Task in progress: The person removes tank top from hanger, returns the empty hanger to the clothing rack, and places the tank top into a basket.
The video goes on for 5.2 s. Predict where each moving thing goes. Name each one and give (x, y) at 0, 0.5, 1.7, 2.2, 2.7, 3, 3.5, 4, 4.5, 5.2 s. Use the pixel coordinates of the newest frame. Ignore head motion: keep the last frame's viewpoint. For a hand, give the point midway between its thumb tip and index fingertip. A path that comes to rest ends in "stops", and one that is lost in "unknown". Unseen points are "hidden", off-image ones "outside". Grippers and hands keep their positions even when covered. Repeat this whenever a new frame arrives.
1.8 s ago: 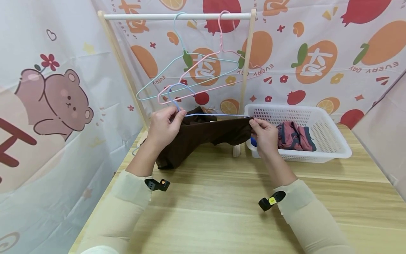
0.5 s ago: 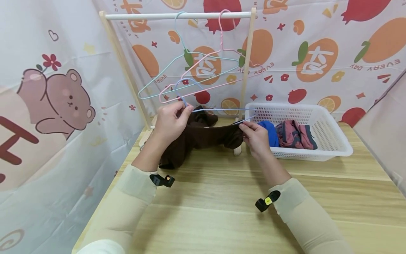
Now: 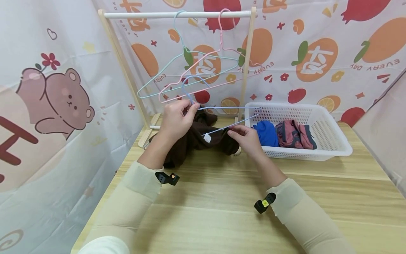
dark brown tank top: (197, 140) (198, 143) (197, 148) (195, 148) (193, 150) (192, 149) (190, 145) (190, 144) (190, 144) (188, 147)
blue wire hanger: (193, 110) (199, 110) (208, 109) (208, 107) (210, 97) (202, 88) (166, 77) (116, 72) (75, 76) (94, 84)
left hand: (184, 109) (187, 108) (201, 106) (200, 103) (196, 94) (185, 85) (142, 69) (80, 66) (39, 71) (77, 70)
right hand: (218, 130) (204, 135) (187, 134) (188, 138) (187, 141) (188, 143) (192, 143) (193, 143) (193, 144) (192, 148)

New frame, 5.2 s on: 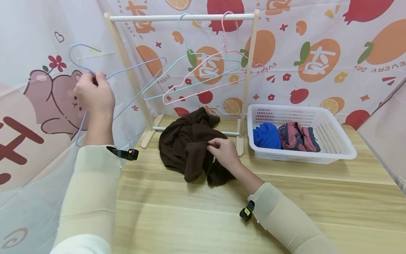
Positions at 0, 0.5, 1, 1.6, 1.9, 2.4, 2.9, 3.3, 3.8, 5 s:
dark brown tank top: (192, 145) (192, 147) (194, 147) (195, 147) (195, 147) (195, 147) (195, 146) (194, 147) (196, 154) (200, 148)
blue wire hanger: (105, 85) (123, 65) (128, 52) (134, 43) (139, 50) (144, 55) stops
left hand: (88, 72) (110, 51) (117, 38) (123, 28) (131, 39) (135, 49) (141, 34) (186, 56) (212, 116) (183, 127)
right hand: (196, 146) (196, 156) (197, 163) stops

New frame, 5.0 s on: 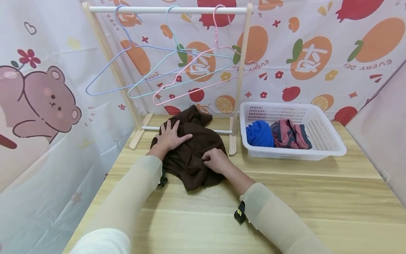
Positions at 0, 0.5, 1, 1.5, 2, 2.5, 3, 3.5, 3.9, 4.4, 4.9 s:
dark brown tank top: (192, 149) (192, 148) (193, 147) (194, 147) (198, 144) (205, 139) (210, 135) (214, 137) (216, 142) (215, 142) (217, 145)
left hand: (174, 127) (173, 127) (171, 125) (167, 118) (171, 121) (180, 125) (188, 128) (200, 133) (209, 136) (212, 140) (213, 140)
right hand: (192, 164) (192, 163) (192, 163) (192, 162) (199, 148) (208, 138) (211, 131) (213, 127) (210, 130) (205, 135) (209, 134)

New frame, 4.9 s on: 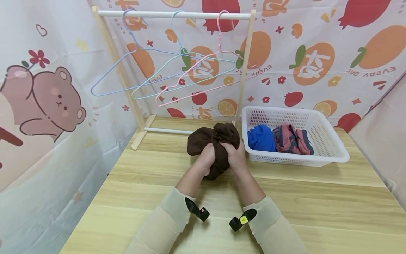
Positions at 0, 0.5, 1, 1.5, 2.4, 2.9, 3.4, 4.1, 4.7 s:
dark brown tank top: (218, 147) (227, 141) (241, 137) (250, 139) (249, 141) (239, 140) (229, 137) (227, 138) (228, 143)
left hand: (215, 142) (221, 141) (229, 139) (219, 134) (222, 140) unknown
right hand: (211, 136) (224, 128) (240, 122) (260, 121) (260, 119) (249, 123) (239, 121) (223, 128) (216, 135)

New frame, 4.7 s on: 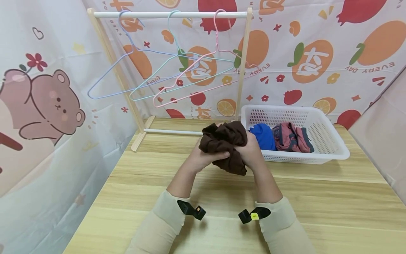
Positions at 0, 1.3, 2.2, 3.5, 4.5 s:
dark brown tank top: (226, 143) (219, 147) (212, 139) (215, 145) (216, 147)
left hand: (221, 140) (210, 133) (201, 126) stops
right hand: (215, 135) (218, 130) (202, 137) stops

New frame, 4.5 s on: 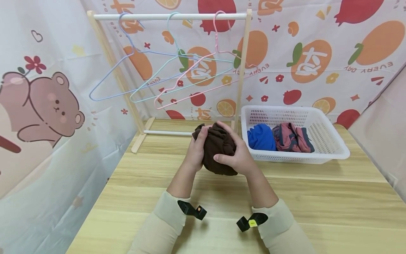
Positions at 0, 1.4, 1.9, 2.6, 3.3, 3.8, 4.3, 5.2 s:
dark brown tank top: (217, 147) (218, 146) (219, 147) (245, 148) (280, 133) (311, 125) (314, 129) (305, 134)
left hand: (201, 128) (200, 129) (203, 131) (230, 130) (261, 121) (277, 142) (271, 151) (268, 156)
right hand: (205, 138) (206, 137) (208, 137) (233, 139) (271, 123) (306, 113) (310, 119) (293, 131)

